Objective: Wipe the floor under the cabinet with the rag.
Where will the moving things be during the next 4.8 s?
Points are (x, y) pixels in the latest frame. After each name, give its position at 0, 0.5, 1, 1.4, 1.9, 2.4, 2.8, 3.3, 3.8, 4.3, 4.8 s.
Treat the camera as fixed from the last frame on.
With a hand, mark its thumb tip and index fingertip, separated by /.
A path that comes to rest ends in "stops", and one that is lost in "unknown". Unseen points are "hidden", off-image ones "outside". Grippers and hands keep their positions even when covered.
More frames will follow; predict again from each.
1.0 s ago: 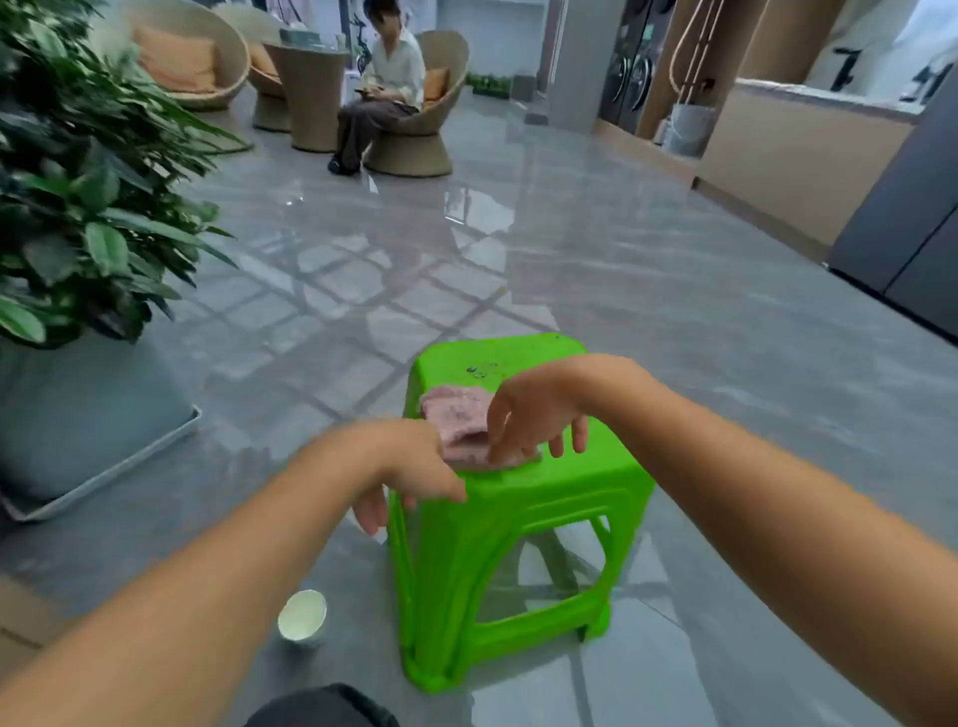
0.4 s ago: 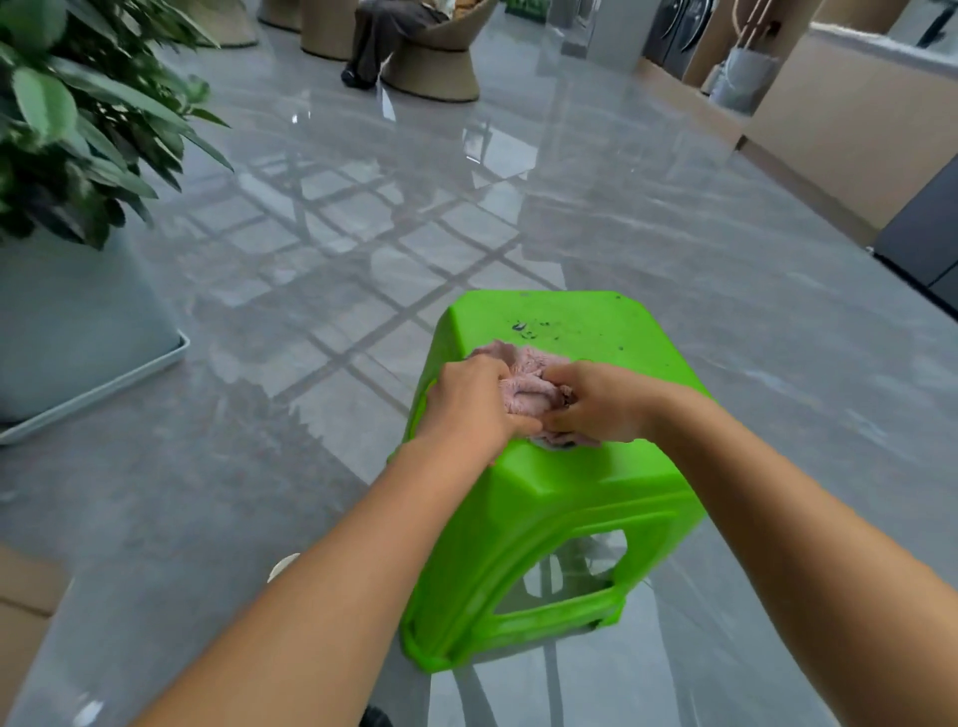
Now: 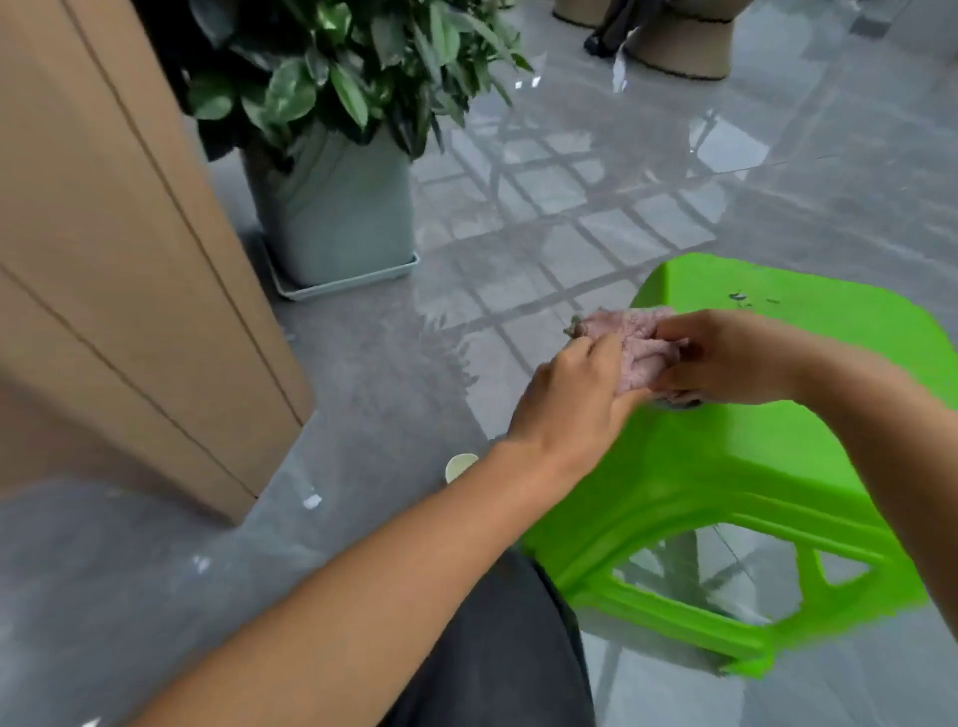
pink and green rag: (636, 352) (294, 526) (281, 501) (342, 452) (360, 414) (298, 541) (303, 457) (302, 465) (242, 542) (154, 531) (192, 541)
left hand: (646, 392)/(608, 365) (313, 529)/(294, 525) (236, 607)/(186, 599) (239, 608)/(183, 598) (243, 606)/(186, 593) (237, 606)/(181, 596) (239, 607)/(182, 595) (240, 607)/(186, 595) (241, 608)/(188, 599) (212, 628)/(185, 613) (224, 623)/(192, 607)
right hand: (656, 385)/(667, 372) (321, 527)/(310, 504) (262, 510)/(287, 469) (330, 461)/(351, 432) (349, 420)/(369, 395) (286, 551)/(296, 510) (287, 468)/(314, 429) (317, 468)/(299, 451) (243, 569)/(239, 540) (147, 559)/(168, 508) (200, 564)/(211, 526)

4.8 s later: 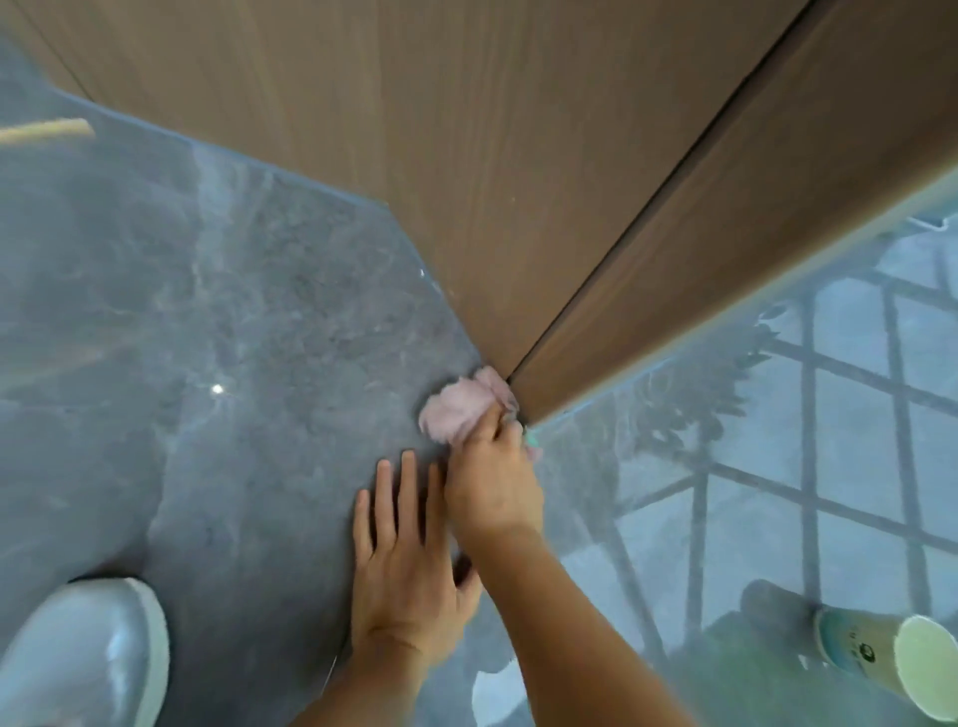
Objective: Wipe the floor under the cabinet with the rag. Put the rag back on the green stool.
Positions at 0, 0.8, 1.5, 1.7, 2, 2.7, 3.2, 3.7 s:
pink and green rag: (470, 408) (400, 286) (374, 236) (445, 352) (591, 502) (831, 602) hidden hidden
left hand: (461, 561)/(422, 487) (475, 573)/(427, 499) (456, 554)/(418, 492) (478, 554)/(430, 480) (477, 545)/(426, 473) (838, 514)/(811, 531) unknown
right hand: (466, 447)/(496, 405) (415, 314)/(424, 286) (378, 260)/(386, 262) (452, 385)/(465, 361) (592, 538)/(596, 519) (837, 636)/(877, 659) unknown

